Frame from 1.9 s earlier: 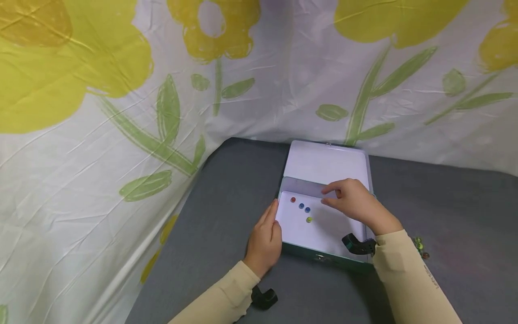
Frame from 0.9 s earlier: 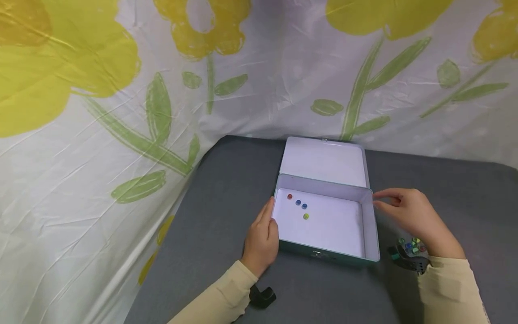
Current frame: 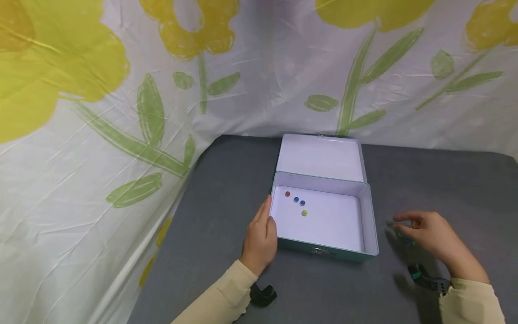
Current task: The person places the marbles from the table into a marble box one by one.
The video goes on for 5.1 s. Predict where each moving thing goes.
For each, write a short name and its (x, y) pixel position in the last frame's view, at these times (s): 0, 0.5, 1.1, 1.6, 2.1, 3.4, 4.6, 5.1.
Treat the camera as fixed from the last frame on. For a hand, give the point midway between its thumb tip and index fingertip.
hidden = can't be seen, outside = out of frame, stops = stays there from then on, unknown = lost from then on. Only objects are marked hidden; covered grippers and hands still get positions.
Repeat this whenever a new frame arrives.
green glass marble: (398, 234) (397, 233) (396, 232) (396, 227) (397, 209) (339, 181) (305, 187) (302, 196)
right hand: (388, 222) (391, 230) (391, 231) (392, 226) (388, 210) (333, 184) (300, 188) (297, 199)

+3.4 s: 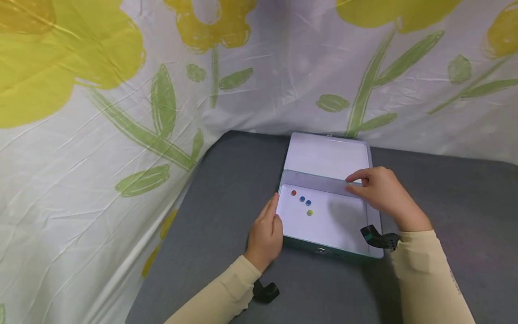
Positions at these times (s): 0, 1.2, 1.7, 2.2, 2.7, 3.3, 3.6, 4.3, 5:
green glass marble: (348, 184) (313, 188) (309, 197) (307, 202) (308, 205) (307, 205) (308, 205) stops
right hand: (341, 186) (307, 189) (303, 199) (304, 203) (303, 205) (303, 205) (303, 205) (303, 202) (312, 187)

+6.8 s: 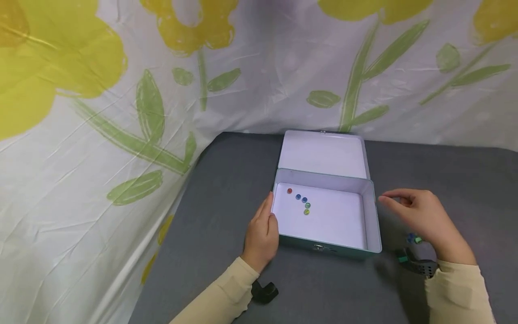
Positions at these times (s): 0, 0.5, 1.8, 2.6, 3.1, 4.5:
yellow-green glass marble: (415, 223) (415, 223) (414, 225) (409, 212) (400, 202) (350, 176)
right hand: (375, 198) (404, 201) (411, 222) (402, 211) (394, 201) (345, 178)

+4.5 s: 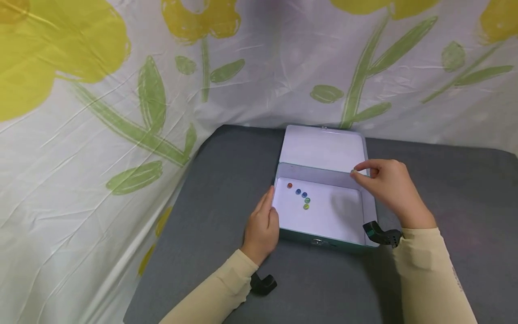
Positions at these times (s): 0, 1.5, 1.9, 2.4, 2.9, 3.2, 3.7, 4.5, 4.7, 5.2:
yellow-green glass marble: (353, 172) (311, 187) (310, 190) (310, 192) stops
right hand: (347, 175) (307, 189) (306, 192) (306, 193) (307, 194) (307, 193) (307, 188) (329, 187) (335, 192) (353, 196)

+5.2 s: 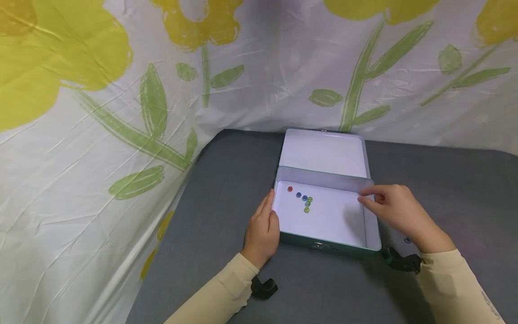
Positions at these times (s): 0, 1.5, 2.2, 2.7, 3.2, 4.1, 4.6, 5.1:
red-brown glass marble: hidden hidden (423, 233) (423, 235) (422, 226) (396, 196) (372, 179) (350, 176)
right hand: (353, 198) (406, 212) (417, 232) (418, 235) (415, 225) (388, 197) (367, 181) (345, 179)

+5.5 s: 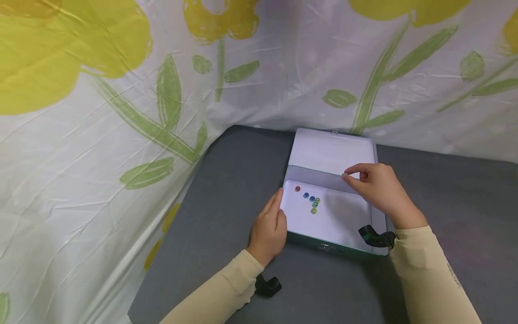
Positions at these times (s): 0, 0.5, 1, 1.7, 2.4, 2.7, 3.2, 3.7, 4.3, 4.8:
red-brown glass marble: (344, 175) (328, 173) (313, 175) (308, 195) (303, 204) stops
right hand: (339, 178) (322, 176) (308, 178) (305, 199) (305, 199) (306, 194) (308, 189) (324, 184) (351, 189) (381, 200)

